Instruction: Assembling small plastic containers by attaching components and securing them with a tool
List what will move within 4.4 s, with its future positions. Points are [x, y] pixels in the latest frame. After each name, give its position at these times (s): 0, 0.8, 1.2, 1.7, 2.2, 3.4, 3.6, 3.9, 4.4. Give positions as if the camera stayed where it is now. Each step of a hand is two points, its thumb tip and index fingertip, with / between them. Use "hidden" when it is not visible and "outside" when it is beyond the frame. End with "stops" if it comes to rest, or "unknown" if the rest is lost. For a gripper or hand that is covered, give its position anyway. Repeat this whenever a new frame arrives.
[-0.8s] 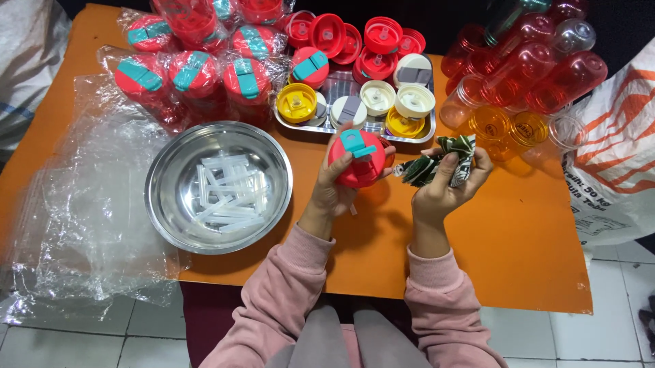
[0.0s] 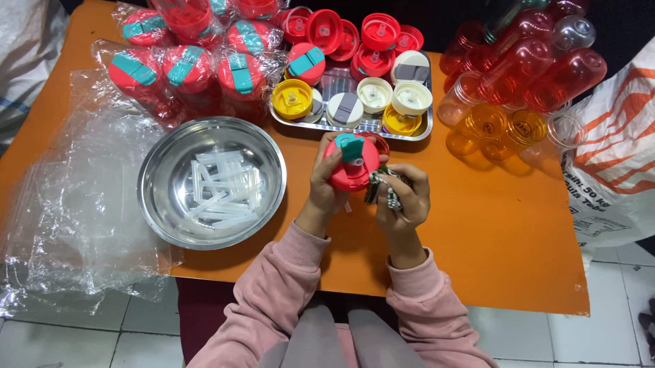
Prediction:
red lid with teal flip cap: [352, 163] [348, 160] [352, 161] [363, 162] [359, 158] [368, 169] [368, 171] [365, 176] [371, 180]
green and white patterned cloth: [384, 188] [376, 180] [377, 189] [387, 186] [378, 194] [392, 191] [394, 188] [391, 187] [401, 189]
left hand: [341, 150]/[351, 133] [355, 157]/[344, 133] [356, 159]/[347, 135] [368, 156]/[358, 127] [367, 169]/[345, 127] [372, 165]/[362, 139] [368, 165]/[362, 141] [366, 166]/[361, 141] [372, 173]/[371, 148]
right hand: [382, 182]/[379, 177] [362, 177]/[360, 179] [373, 177]/[374, 190] [395, 180]/[390, 169] [381, 182]/[375, 177] [387, 166]/[397, 170] [384, 168]/[395, 175] [373, 171]/[389, 181] [389, 173]/[402, 182]

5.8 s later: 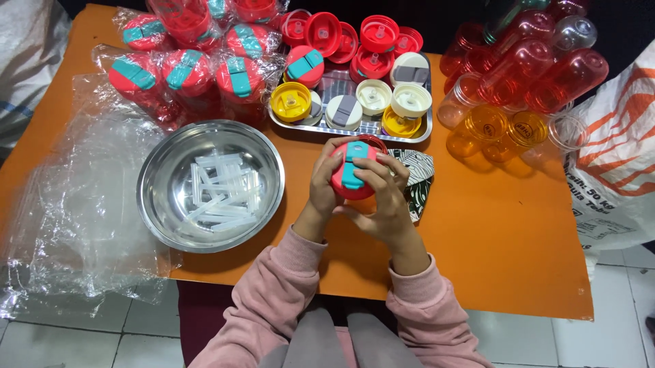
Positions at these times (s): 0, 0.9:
red lid with teal flip cap: [355, 171] [376, 193]
left hand: [342, 156]/[357, 138] [375, 208]/[381, 176]
right hand: [332, 210]/[354, 171] [385, 212]/[397, 188]

